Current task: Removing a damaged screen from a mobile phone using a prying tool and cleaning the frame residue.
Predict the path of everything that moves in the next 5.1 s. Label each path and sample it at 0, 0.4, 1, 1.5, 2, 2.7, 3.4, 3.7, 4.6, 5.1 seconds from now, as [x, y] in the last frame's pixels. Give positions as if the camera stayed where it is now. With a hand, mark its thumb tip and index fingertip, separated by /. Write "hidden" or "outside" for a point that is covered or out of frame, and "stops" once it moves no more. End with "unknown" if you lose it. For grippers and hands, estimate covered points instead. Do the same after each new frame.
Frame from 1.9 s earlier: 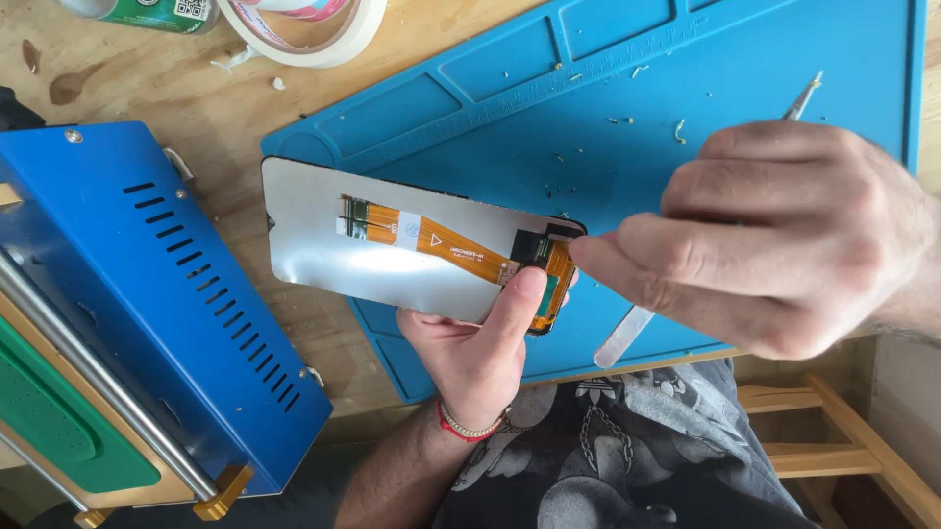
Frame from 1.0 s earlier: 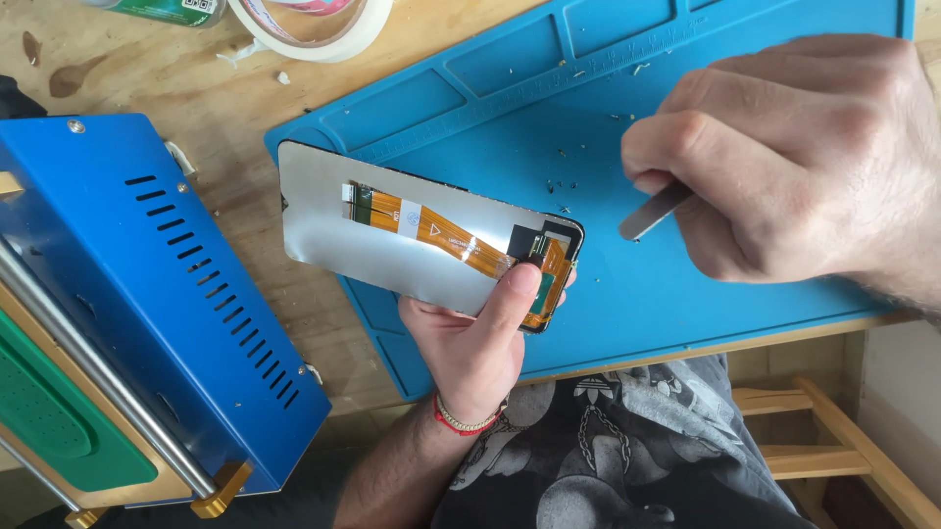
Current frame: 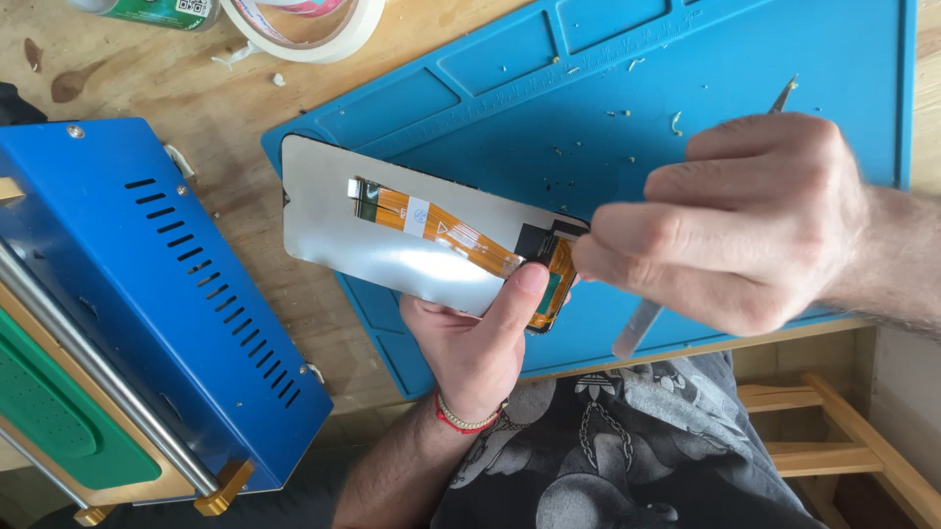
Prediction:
phone screen with orange flex cable: [429, 234] [426, 237] [408, 237] [401, 239] [408, 238] [405, 237] [402, 237] [405, 238] [415, 235] [416, 235]
metal scalpel prying tool: [703, 228] [754, 186] [785, 114] [726, 92] [750, 92] [750, 108] [748, 116] [738, 136] [733, 158] [736, 149]
left hand: [536, 268]/[511, 273] [530, 272]/[513, 253] [516, 270]/[490, 231] [507, 266]/[494, 239] [506, 269]/[506, 266] [504, 267]/[505, 270] [510, 261]/[497, 245] [509, 265]/[486, 231] [511, 269]/[476, 213] [515, 267]/[484, 216]
right hand: [607, 239]/[601, 238] [612, 166]/[616, 144] [876, 50]/[657, 163] [591, 210]/[581, 184] [608, 189]/[603, 167] [606, 195]/[609, 175] [617, 205]/[629, 185] [603, 227]/[601, 206] [599, 257]/[586, 241] [609, 232]/[610, 213]

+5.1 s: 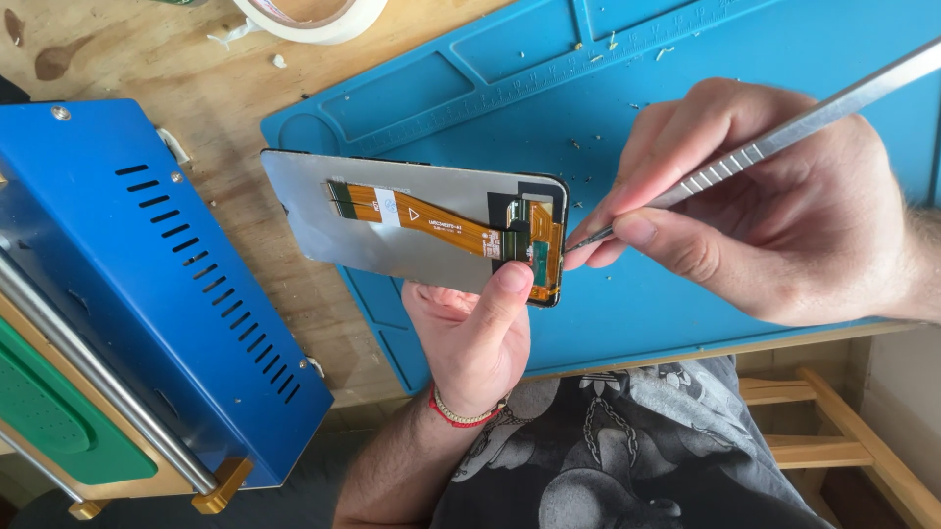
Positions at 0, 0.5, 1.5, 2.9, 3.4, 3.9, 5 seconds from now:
phone screen with orange flex cable: [419, 226] [423, 222] [411, 260] [383, 344] [393, 279] [407, 254] [438, 261]
metal scalpel prying tool: [772, 143] [772, 142] [672, 217] [775, 66] [746, 117] [717, 166] [652, 236]
left hand: [523, 262]/[492, 208] [529, 267]/[508, 236] [550, 269]/[524, 301] [529, 316]/[391, 301] [528, 282]/[486, 255] [523, 281]/[466, 232] [571, 283]/[519, 226]
right hand: [627, 229]/[629, 209] [629, 243]/[627, 220] [594, 266]/[599, 266] [641, 130]/[651, 136] [680, 101]/[696, 93] [644, 179]/[628, 166] [618, 261]/[662, 271]

